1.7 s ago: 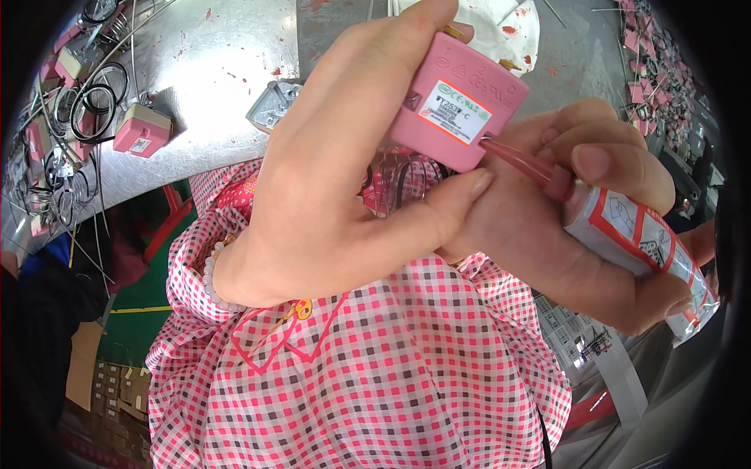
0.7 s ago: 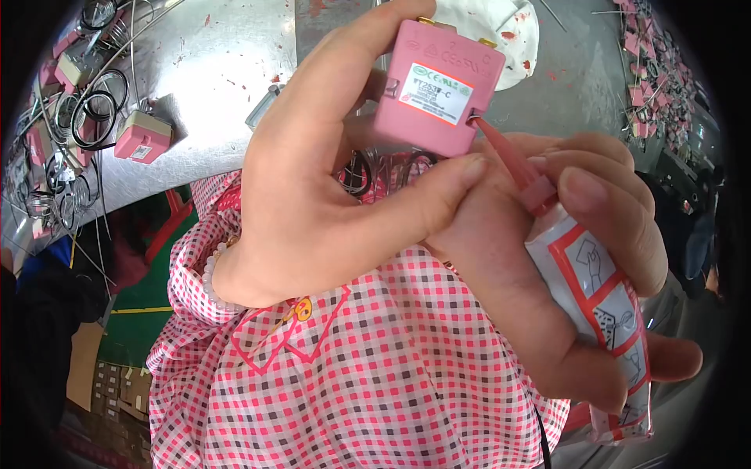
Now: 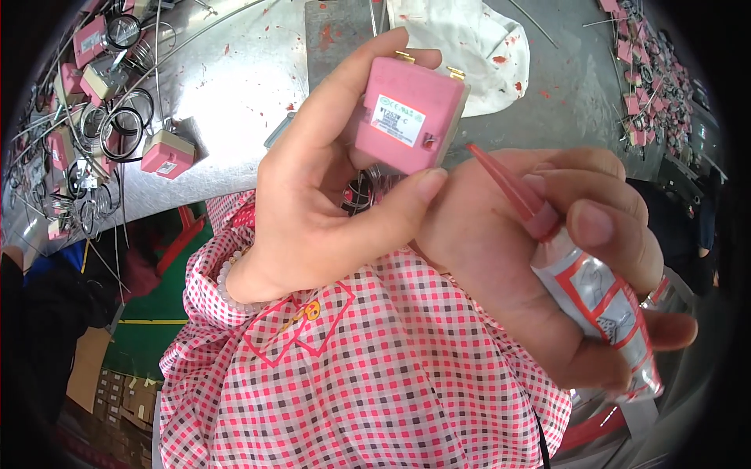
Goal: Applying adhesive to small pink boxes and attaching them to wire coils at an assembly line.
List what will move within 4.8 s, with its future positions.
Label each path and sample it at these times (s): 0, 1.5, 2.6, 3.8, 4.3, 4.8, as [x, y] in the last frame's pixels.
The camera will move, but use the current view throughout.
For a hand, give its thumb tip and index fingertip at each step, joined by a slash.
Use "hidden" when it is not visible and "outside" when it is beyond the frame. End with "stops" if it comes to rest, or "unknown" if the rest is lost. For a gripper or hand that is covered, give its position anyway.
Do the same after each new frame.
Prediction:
red and white adhesive tube: [589, 293] [557, 50] [498, 10] [467, 15] [457, 15] [546, 33]
pink thermostat box with wire coil: [408, 115] [331, 80] stops
left hand: [429, 172]/[378, 38] [226, 79]/[353, 28] [261, 70]/[332, 40] [231, 84]/[330, 29] [235, 83]/[332, 28] [251, 78]/[347, 30]
right hand: [603, 393]/[686, 341] [655, 89]/outside unknown

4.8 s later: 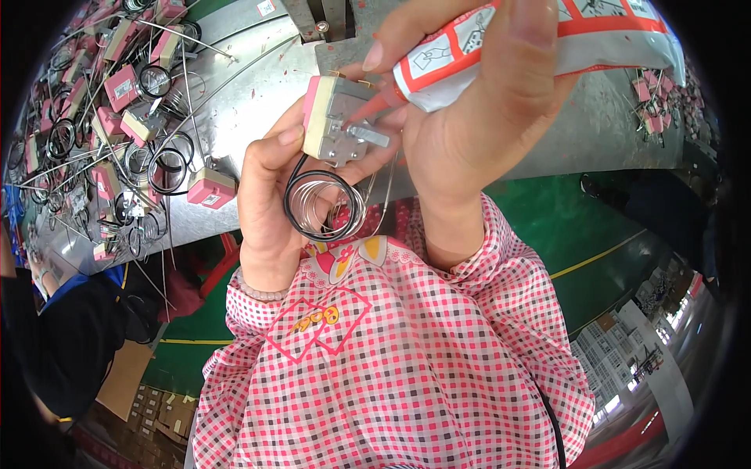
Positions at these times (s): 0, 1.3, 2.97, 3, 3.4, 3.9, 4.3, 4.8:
red and white adhesive tube: [505, 49] [546, 75] [568, 134] [568, 134] [567, 132] [567, 129] [559, 119] [589, 238]
pink thermostat box with wire coil: hidden [254, 171] [354, 138] [355, 139] [357, 144] [371, 147] [363, 145] [352, 153]
left hand: [273, 127]/[349, 73] [195, 143]/[197, 90] [438, 192]/[354, 66] [439, 191]/[354, 66] [443, 199]/[359, 69] [459, 198]/[364, 67] [447, 194]/[356, 69] [462, 235]/[351, 69]
right hand: outside [607, 70]/[562, 14] [659, 161]/[620, 48] [657, 158]/[616, 46] [650, 144]/[594, 25] [648, 133]/[596, 22] [650, 146]/[609, 27] [679, 298]/[675, 145]

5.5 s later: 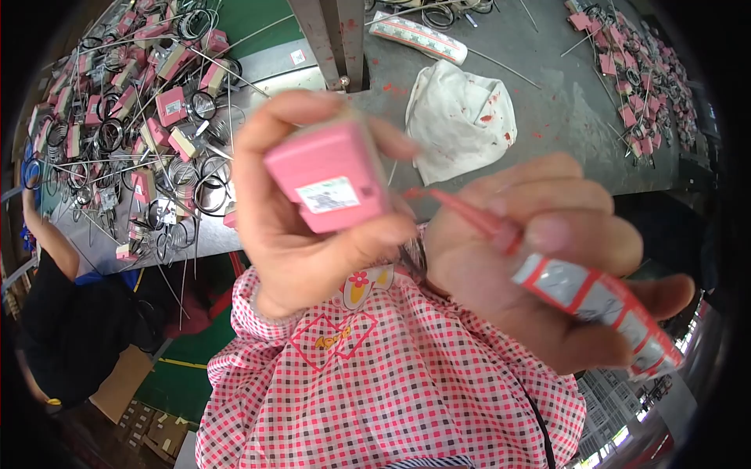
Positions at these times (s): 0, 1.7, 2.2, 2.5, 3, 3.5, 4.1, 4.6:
red and white adhesive tube: [581, 293] [516, 164] [499, 157] [500, 155] [504, 154] [508, 153] [521, 156] [551, 239]
pink thermostat box with wire coil: [329, 176] [387, 192] [383, 191] [384, 190] [384, 188] [384, 190] [384, 191] [370, 244]
left hand: [422, 227]/[321, 83] [359, 201]/[379, 149] [357, 199]/[379, 150] [359, 195]/[378, 147] [359, 194]/[378, 146] [358, 197]/[377, 149] [355, 198]/[379, 152] [335, 258]/[366, 195]
right hand: [663, 369]/[666, 320] [530, 143]/[519, 102] [469, 146]/[520, 115] [469, 141]/[510, 113] [464, 142]/[495, 125] [477, 136]/[520, 108] [533, 144]/[525, 76] [599, 255]/[582, 145]

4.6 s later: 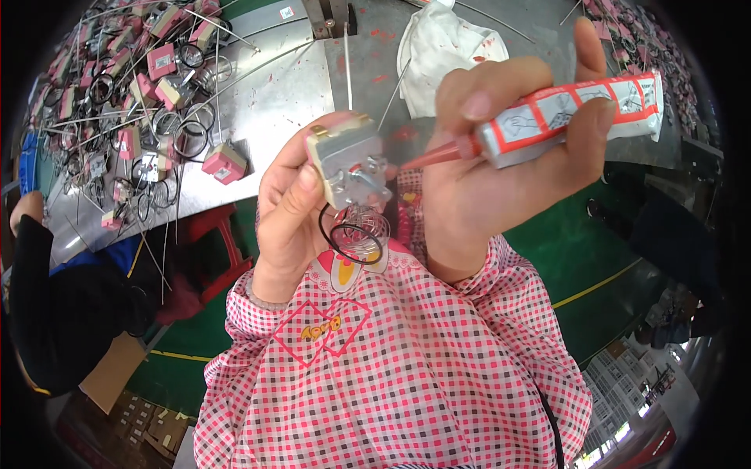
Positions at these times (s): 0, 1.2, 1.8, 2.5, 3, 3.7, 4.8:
red and white adhesive tube: [557, 117] [589, 86] [552, 51] [513, 42] [498, 46] [480, 42] [471, 32]
right hand: [618, 119]/[561, 17] [600, 71]/[577, 40] [557, 36]/[541, 20] [511, 27]/[503, 17] [471, 34]/[477, 37] [458, 35]/[470, 29] [443, 28]/[453, 21]

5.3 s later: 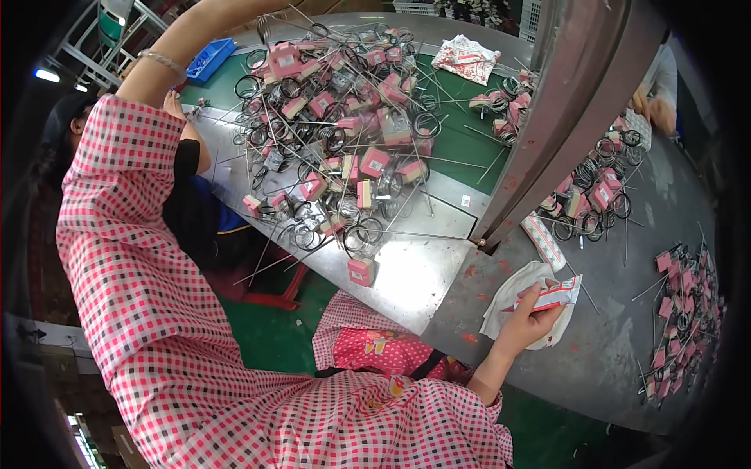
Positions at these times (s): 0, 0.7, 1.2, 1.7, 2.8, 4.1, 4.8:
pink thermostat box with wire coil: hidden hidden [307, 76] [296, 195] [348, 308] hidden [353, 322]
pink thermostat box with wire coil: [285, 61] [261, 51] [323, 186] hidden [400, 357] [427, 342] [441, 322]
left hand: outside outside [248, 57]/[290, 40] [251, 174]/[279, 158] [349, 299]/[384, 275] [397, 383]/[400, 244] [459, 300]/[407, 231]
right hand: [541, 284]/[546, 279] [525, 280]/[536, 280] [375, 278]/[408, 239] [329, 250]/[346, 224] [460, 257]/[428, 320] [492, 305]/[437, 316] [505, 277]/[460, 282]

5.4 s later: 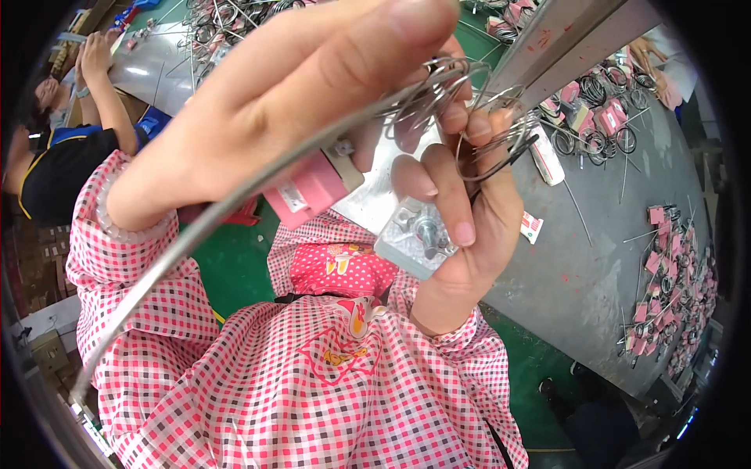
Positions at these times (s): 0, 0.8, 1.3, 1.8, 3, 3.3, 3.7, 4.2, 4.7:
pink thermostat box with wire coil: [311, 182] [302, 162] [256, 121] [245, 145] [229, 112] [249, 114] [267, 112] [284, 115] [296, 108]
pink thermostat box with wire coil: [417, 237] [416, 208] [445, 182] [440, 186] hidden hidden [442, 192] [444, 186] [453, 186]
left hand: outside/[429, 63] [365, 53]/[385, 71] [446, 26]/[402, 69] [349, 24]/[375, 44] [397, 68]/[440, 7] [422, 77]/outside [393, 61]/[432, 1] outside/[432, 56] outside/[387, 28]
right hand: [531, 130]/[482, 128] [526, 129]/[463, 124] [504, 104]/[459, 117] [495, 117]/[464, 101] [412, 133]/[435, 128] [420, 146]/[433, 133] [470, 150]/[469, 135] [509, 142]/[485, 125] [507, 132]/[516, 117]

